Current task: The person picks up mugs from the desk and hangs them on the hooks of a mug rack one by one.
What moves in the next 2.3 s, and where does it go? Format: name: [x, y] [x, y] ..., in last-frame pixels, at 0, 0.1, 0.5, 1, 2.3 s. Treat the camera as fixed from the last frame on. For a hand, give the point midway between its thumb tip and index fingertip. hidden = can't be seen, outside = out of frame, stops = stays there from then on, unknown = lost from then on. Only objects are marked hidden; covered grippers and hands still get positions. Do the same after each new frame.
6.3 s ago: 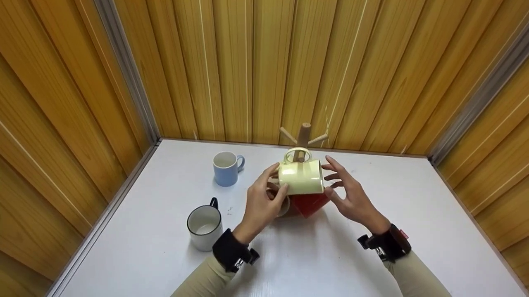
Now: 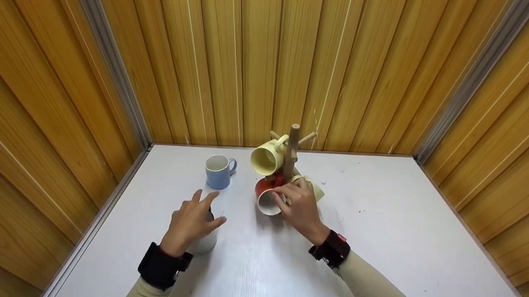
white ribbed mug with black handle: [204, 238] [204, 238] [204, 233] [204, 232] [246, 205]
left hand: [225, 209] [224, 215] [218, 224] [218, 226] [251, 204]

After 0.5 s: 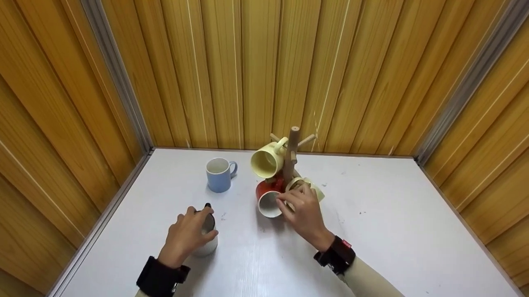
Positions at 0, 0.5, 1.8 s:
white ribbed mug with black handle: [205, 235] [206, 234] [247, 207]
left hand: [219, 226] [219, 228] [251, 206]

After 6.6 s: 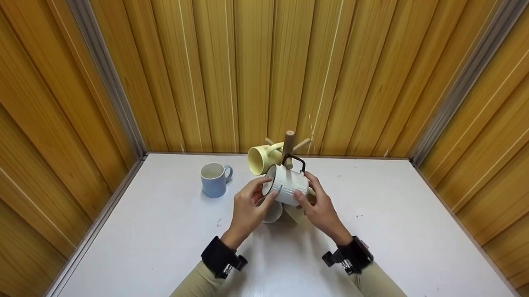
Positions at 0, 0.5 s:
left hand: [279, 188] [284, 166]

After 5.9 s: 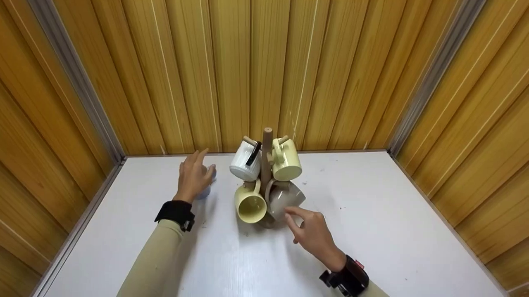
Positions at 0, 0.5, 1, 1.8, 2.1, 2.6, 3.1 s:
light blue mug: [205, 185] [204, 180] [203, 179] [199, 182] [197, 180] [210, 186] [239, 197]
left hand: [215, 160] [212, 173] [211, 174] [199, 172] [195, 170] [205, 176] [234, 187]
right hand: [289, 215] [296, 225] [298, 228] [297, 231] [294, 231] [284, 216] [269, 201]

